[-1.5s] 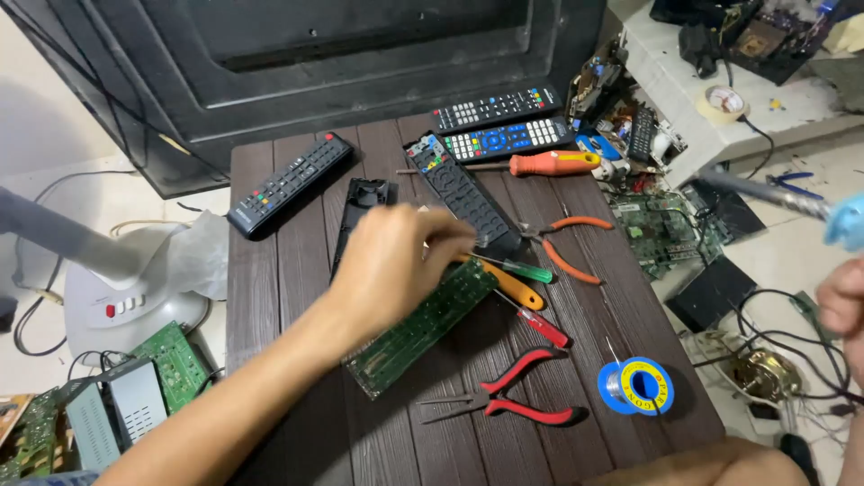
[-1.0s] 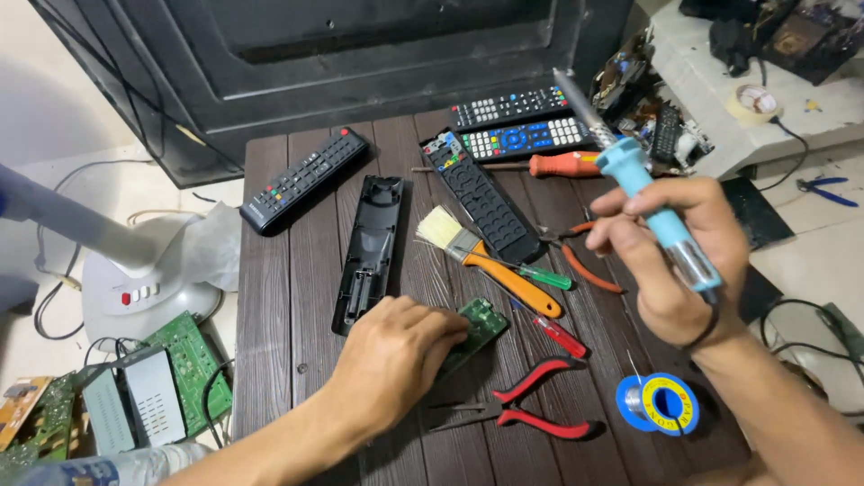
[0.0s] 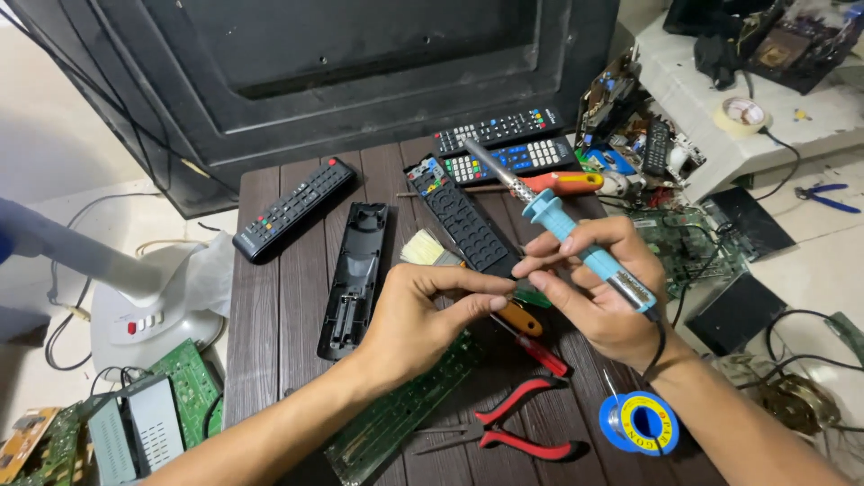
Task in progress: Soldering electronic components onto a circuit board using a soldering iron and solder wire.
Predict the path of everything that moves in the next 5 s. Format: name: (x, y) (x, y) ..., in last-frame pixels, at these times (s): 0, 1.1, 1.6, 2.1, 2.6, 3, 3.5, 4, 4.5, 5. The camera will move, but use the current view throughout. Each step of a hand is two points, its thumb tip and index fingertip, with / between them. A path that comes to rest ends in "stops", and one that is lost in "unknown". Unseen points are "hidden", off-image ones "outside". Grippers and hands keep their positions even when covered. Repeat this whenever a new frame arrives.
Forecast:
light blue soldering iron: (551, 213) (522, 238) (551, 220) (662, 175) (670, 173) (671, 174) (687, 172) (695, 168) (715, 173) outside
small clear LED with wire legs: (516, 286) (504, 307) (508, 284) (585, 218) (594, 215) (596, 214) (605, 208) (611, 202) (622, 205) (737, 194)
bunch of orange paintbrush and two small screwdrivers: (513, 316) (513, 316) (513, 316) (515, 317) (509, 290) (517, 318) (531, 284) (459, 199) (421, 207) (421, 207)
orange-handled wire cutters: (561, 266) (561, 266) (561, 266) (561, 266) (561, 266) (561, 266) (561, 266) (561, 266) (578, 265) (604, 331)
left hand: (505, 300)/(510, 285) (499, 314)/(475, 282) (490, 276)/(451, 271) (487, 305)/(496, 289) (479, 287)/(494, 267) (500, 327)/(495, 303) (506, 268)/(487, 274) (449, 213)/(444, 178) (544, 295)/(562, 243) (586, 375)/(610, 286)
right hand: (539, 277)/(567, 255) (520, 313)/(550, 271) (530, 293)/(576, 255) (596, 223)/(666, 211) (601, 220)/(668, 209) (603, 220)/(672, 207) (614, 215)/(686, 205) (620, 212)/(691, 204) (634, 212)/(712, 212) (742, 194)/outside

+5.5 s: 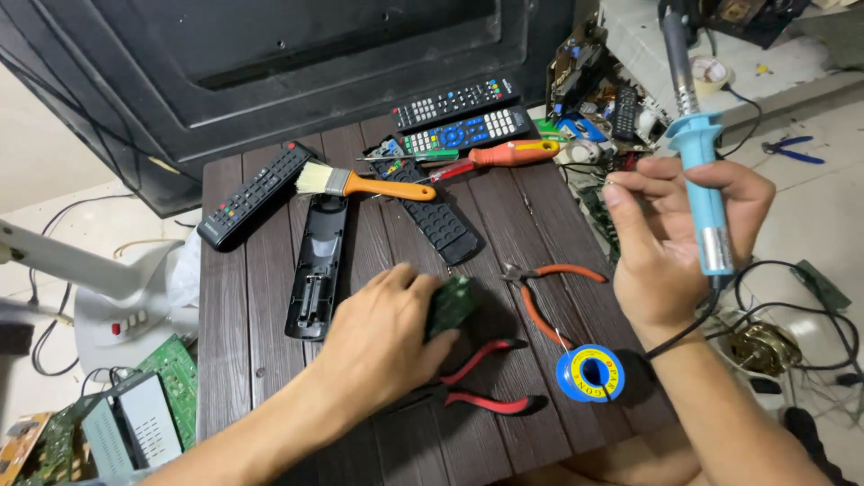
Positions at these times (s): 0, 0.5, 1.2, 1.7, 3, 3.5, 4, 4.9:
light blue soldering iron: (697, 142) (676, 149) (640, 157) (575, 187) (689, 228) (724, 229) (768, 204) (686, 265)
long green circuit board: (443, 311) (496, 265) (476, 304) (464, 314) (462, 321) stops
blue spool of solder wire: (590, 374) (590, 374) (590, 374) (590, 374) (590, 374) (595, 380) (569, 313) (482, 214)
small clear LED with wire legs: (603, 181) (591, 190) (566, 199) (529, 227) (497, 224) (497, 224) (497, 224) hidden
left hand: (450, 337)/(434, 297) (512, 296)/(495, 246) (508, 270)/(491, 257) (521, 247)/(527, 234) (569, 370)/(565, 319) (577, 407)/(614, 348) (571, 314)/(588, 260) (488, 215)/(483, 194)
right hand: (612, 185)/(696, 173) (605, 196)/(679, 181) (578, 208)/(642, 182) (537, 243)/(580, 220) (687, 272)/(698, 260) (731, 260)/(744, 226) (833, 235)/(800, 207) (739, 265)/(708, 265)

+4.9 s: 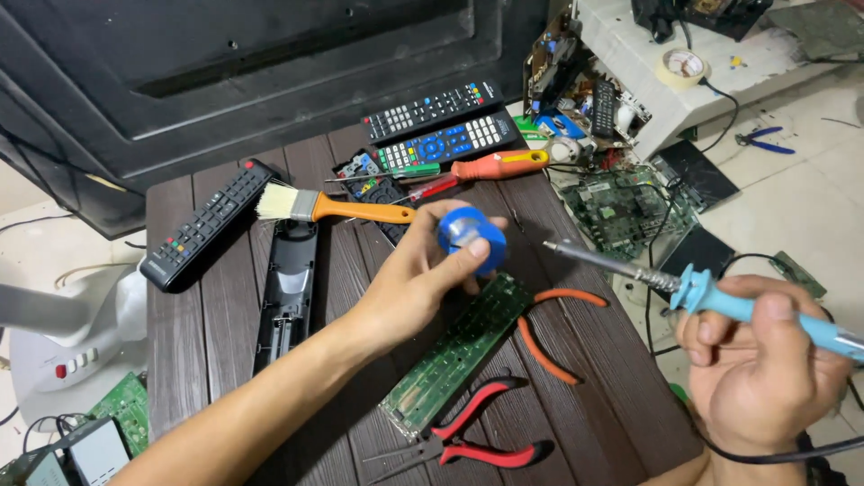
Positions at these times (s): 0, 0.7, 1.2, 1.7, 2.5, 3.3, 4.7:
light blue soldering iron: (702, 294) (692, 330) (660, 340) (647, 339) stops
blue spool of solder wire: (471, 240) (488, 282) (480, 272) stops
left hand: (480, 246)/(472, 218) (486, 301)/(487, 249) (477, 298)/(482, 243) (474, 296)/(484, 243) (475, 297)/(482, 243) (474, 298)/(481, 243) (474, 305)/(481, 246)
right hand: (765, 298)/(726, 293) (742, 340)/(715, 343) (706, 349)/(682, 348) (693, 349)/(671, 342) stops

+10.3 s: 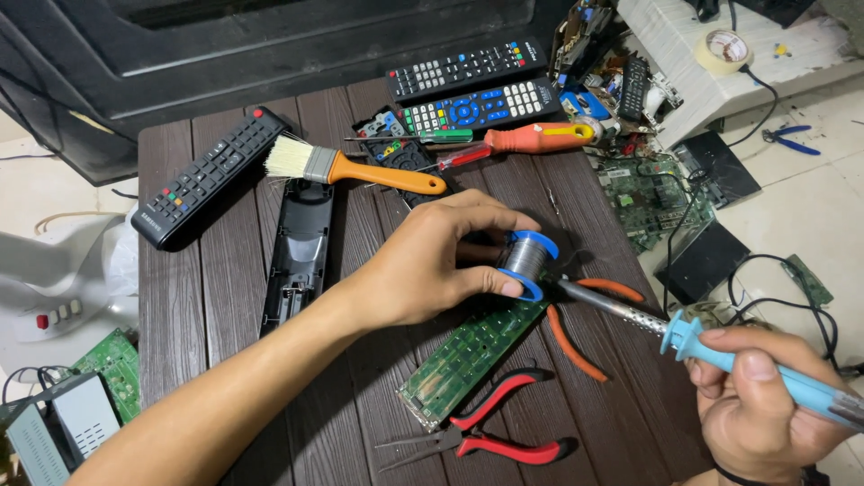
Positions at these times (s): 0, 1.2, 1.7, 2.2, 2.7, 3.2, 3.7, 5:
light blue soldering iron: (689, 340) (688, 342) (695, 342) (718, 327) (721, 317) (755, 314) (761, 314) (786, 331)
blue spool of solder wire: (528, 263) (529, 267) (528, 254) (434, 254) (407, 308) stops
small clear LED with wire legs: hidden hidden hidden (522, 233) (522, 233) (520, 231) (535, 231) (568, 268)
left hand: (522, 297)/(536, 230) (527, 297)/(541, 231) (527, 282)/(539, 216) (431, 286)/(430, 238) (388, 327)/(397, 275) (507, 223)/(522, 227) (520, 223)/(519, 225) (551, 268)/(560, 264)
right hand: (748, 355)/(718, 347) (741, 353)/(710, 346) (748, 357)/(717, 348) (769, 356)/(746, 340) (766, 352)/(745, 327) (801, 355)/(786, 327) (808, 354)/(794, 333) (859, 366)/(819, 339)

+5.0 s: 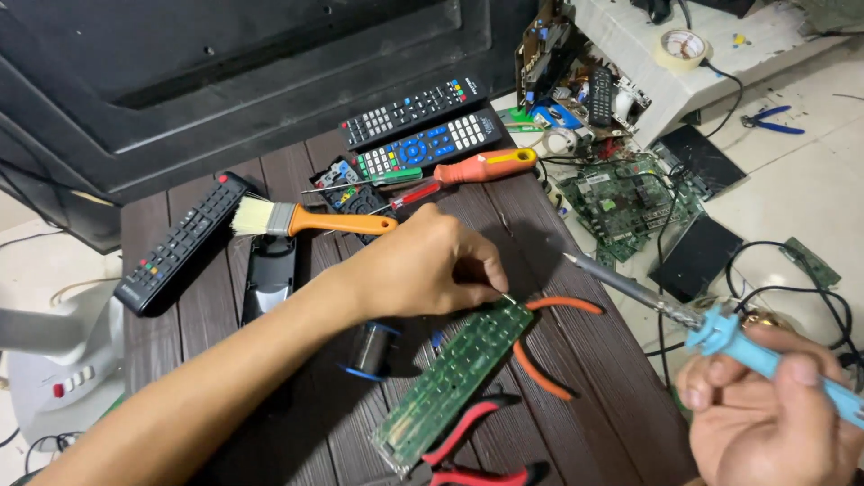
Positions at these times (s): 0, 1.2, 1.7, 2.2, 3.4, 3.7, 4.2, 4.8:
light blue soldering iron: (724, 336) (752, 348) (751, 352) (736, 386) (692, 386) (702, 392) (790, 417) (730, 402)
left hand: (493, 298)/(501, 294) (490, 285)/(506, 281) (500, 289)/(512, 279) (504, 285)/(514, 289) (515, 293)/(527, 293) (514, 293)/(526, 294) (511, 295)/(522, 294) (513, 300)/(522, 292)
right hand: (792, 366)/(755, 341) (776, 425)/(753, 392) (783, 432)/(752, 395) (779, 408)/(759, 418) (765, 411)/(726, 394) (781, 414)/(736, 397) (793, 448)/(794, 455) (798, 415)/(761, 431)

